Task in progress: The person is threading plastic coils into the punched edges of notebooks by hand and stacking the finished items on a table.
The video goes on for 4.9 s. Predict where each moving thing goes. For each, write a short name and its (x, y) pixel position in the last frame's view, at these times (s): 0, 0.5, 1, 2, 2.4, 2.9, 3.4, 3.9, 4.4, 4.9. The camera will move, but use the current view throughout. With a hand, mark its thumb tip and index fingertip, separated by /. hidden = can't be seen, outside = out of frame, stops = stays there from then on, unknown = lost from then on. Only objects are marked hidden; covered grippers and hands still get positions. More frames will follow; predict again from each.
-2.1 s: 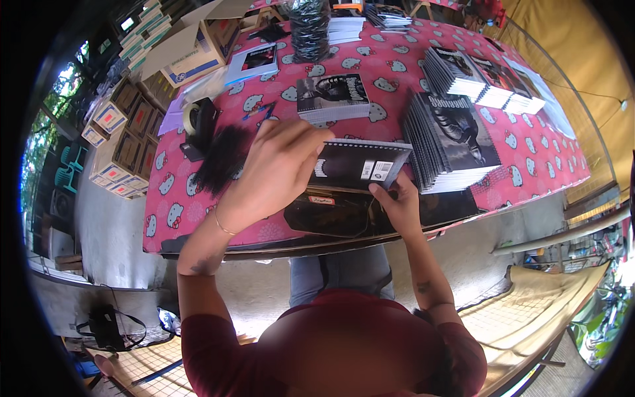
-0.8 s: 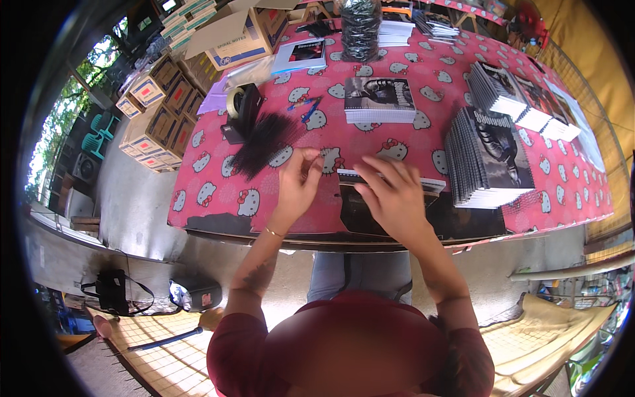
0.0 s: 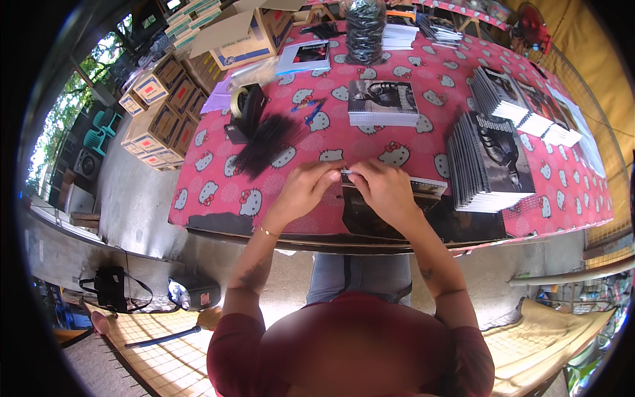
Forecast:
Warriors notebook: (394, 186) (395, 185) (394, 183) (381, 185) (380, 184) (371, 184) (365, 182) (370, 182) (375, 184) (500, 145)
black plastic spiral coil: (308, 172) (315, 172) (325, 170) (343, 177) (356, 175) (362, 177) (366, 176) (373, 178) (378, 181) hidden
left hand: (342, 178)/(340, 166) (350, 180)/(350, 164) (367, 197)/(349, 159) (375, 216)/(375, 177) (386, 191)/(382, 147) (393, 207)/(391, 161) (402, 220)/(402, 176) (402, 189)/(400, 184) (387, 184)/(390, 175) (473, 148)/(493, 153)
right hand: (355, 178)/(357, 171) (376, 178)/(374, 166) (379, 180)/(376, 172) (407, 190)/(411, 163) (401, 188)/(403, 181) (400, 196)/(398, 187) (398, 195)/(396, 183) (419, 192)/(416, 183) (433, 192)/(436, 186) (521, 191)/(532, 182)

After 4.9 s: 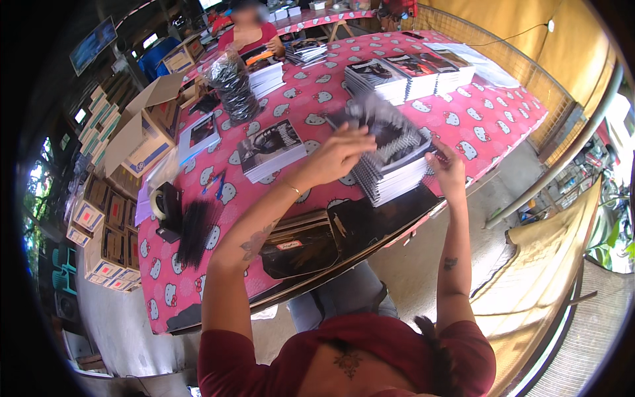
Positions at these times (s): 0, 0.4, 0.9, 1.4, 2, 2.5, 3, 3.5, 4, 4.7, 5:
Warriors notebook: (270, 145) (270, 145) (272, 143) (312, 202) (288, 229) (301, 221) stops
black plastic spiral coil: hidden hidden hidden hidden hidden (196, 219) (210, 236) (226, 250) (225, 247) (233, 241) (243, 239)
left hand: (353, 149)/(372, 142) (342, 147)/(358, 136) (250, 160)/(253, 153) (262, 200)/(267, 191) (254, 246)/(246, 233) (209, 215)/(205, 213) (229, 230)/(226, 222) (245, 240)/(242, 242) (254, 235)/(252, 228) (263, 231)/(252, 219) (290, 254)/(258, 231)
right hand: (426, 155)/(434, 140) (439, 158)/(445, 141) (346, 203)/(346, 178) (329, 220)/(328, 208) (316, 224)/(315, 206) (326, 212)/(327, 195) (261, 229)/(256, 223) (259, 230)/(259, 226) (268, 228)/(267, 223) (275, 224)/(276, 220) (276, 226)/(275, 221)

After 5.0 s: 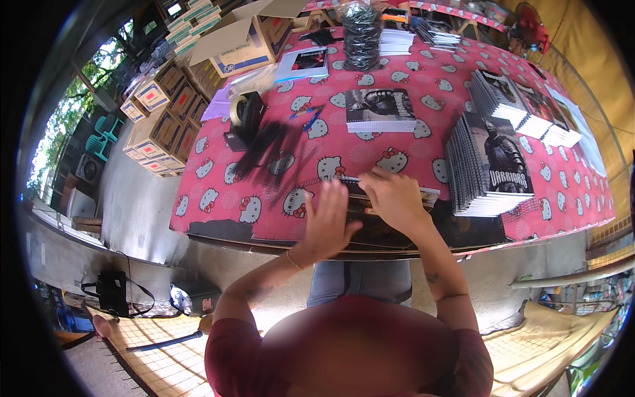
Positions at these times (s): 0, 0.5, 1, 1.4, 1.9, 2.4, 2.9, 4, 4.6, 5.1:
Warriors notebook: (389, 190) (387, 189) (390, 187) (392, 193) (376, 192) (369, 191) (364, 188) (502, 144) (503, 160) (503, 153)
black plastic spiral coil: (322, 181) (338, 179) (354, 177) (373, 187) (373, 188) (373, 187) (369, 184) hidden hidden hidden
left hand: (361, 217)/(342, 180) (370, 217)/(357, 178) (382, 213)/(374, 170) (391, 209)/(385, 167) (394, 205)/(389, 161) (395, 229)/(396, 189) (404, 226)/(404, 188) (510, 144)/(531, 107) (502, 129)/(494, 114) (446, 100)/(444, 90)
right hand: (365, 184)/(366, 180) (387, 192)/(381, 178) (387, 192)/(387, 174) (412, 207)/(420, 184) (399, 200)/(405, 193) (397, 206)/(398, 197) (399, 204)/(399, 191) (500, 195)/(520, 155) (508, 177)/(518, 168) (499, 170)/(501, 165)

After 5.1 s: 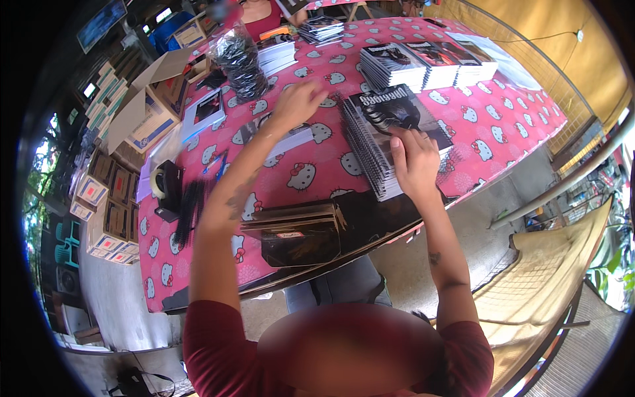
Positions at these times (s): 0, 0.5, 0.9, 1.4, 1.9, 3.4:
Warriors notebook: (270, 130) (279, 154) (314, 196) (308, 205) (304, 210) (301, 207)
black plastic spiral coil: hidden hidden hidden hidden (209, 207) (224, 229)
left hand: (324, 98)/(320, 88) (244, 142)/(250, 130) (262, 195)/(273, 181) (268, 211)/(279, 194) (227, 204)/(222, 202) (251, 225)/(247, 212)
right hand: (392, 142)/(394, 136) (318, 184)/(333, 152) (326, 213)/(327, 198) (323, 220)/(326, 196) (322, 217)/(328, 199) (262, 218)/(261, 212)

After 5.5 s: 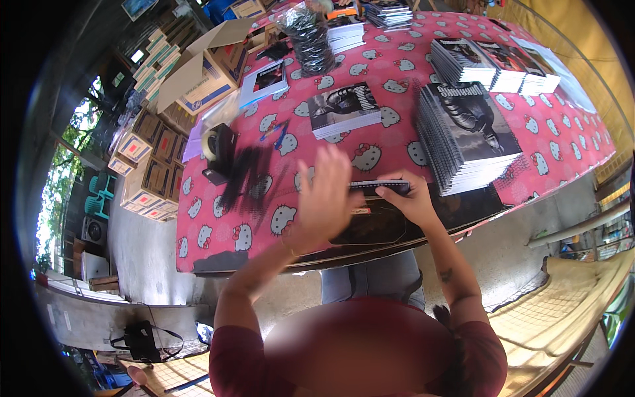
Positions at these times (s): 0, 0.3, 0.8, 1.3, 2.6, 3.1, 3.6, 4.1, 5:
Warriors notebook: (357, 188) (354, 188) (342, 192) (336, 190) (476, 123) (472, 118) stops
Warriors notebook: (343, 105) (343, 105) (343, 105) (343, 105) (343, 105) (342, 101) (373, 155) (350, 193) (357, 192)
left hand: (364, 204)/(350, 163) (363, 182)/(342, 141) (373, 188)/(351, 146) (377, 213)/(368, 180) (439, 134)/(462, 130) (341, 123)/(345, 114) (337, 126)/(349, 118) (322, 192)/(333, 179) (275, 185)/(271, 175)
right hand: (379, 191)/(381, 182) (374, 192)/(377, 181) (376, 201)/(371, 188) (370, 200)/(367, 187) (507, 157)/(513, 141) (556, 179)/(564, 166) (401, 184)/(407, 163) (374, 208)/(380, 183) (363, 207)/(360, 182)

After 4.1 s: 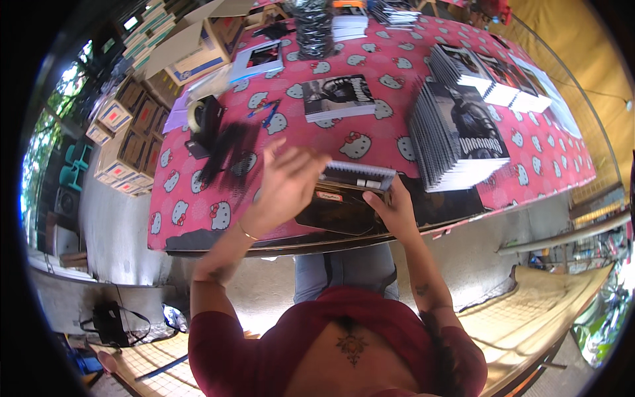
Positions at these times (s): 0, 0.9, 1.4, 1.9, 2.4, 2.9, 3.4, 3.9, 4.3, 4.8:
Warriors notebook: (345, 177) (353, 176) (360, 178) (361, 176) (361, 176) (364, 176) (356, 176) (351, 177) (347, 176) (334, 177)
black plastic spiral coil: hidden (247, 161) (271, 173) (274, 169) (282, 168) (292, 166) (302, 166) (315, 171) (319, 167) (324, 170)
left hand: (316, 172)/(330, 160) (262, 162)/(260, 151) (300, 175)/(298, 164) (310, 173)/(309, 161) (317, 171)/(316, 155) (332, 171)/(302, 134) (342, 190)/(324, 150) (350, 217)/(341, 179) (354, 176)/(341, 134) (359, 170)/(344, 126)
right hand: (363, 195)/(372, 171) (357, 192)/(359, 166) (318, 173)/(319, 168) (325, 175)/(323, 166) (341, 173)/(343, 170) (343, 174)/(341, 167) (356, 175)/(351, 166) (380, 185)/(389, 146) (365, 182)/(368, 171) (365, 187)/(364, 172)

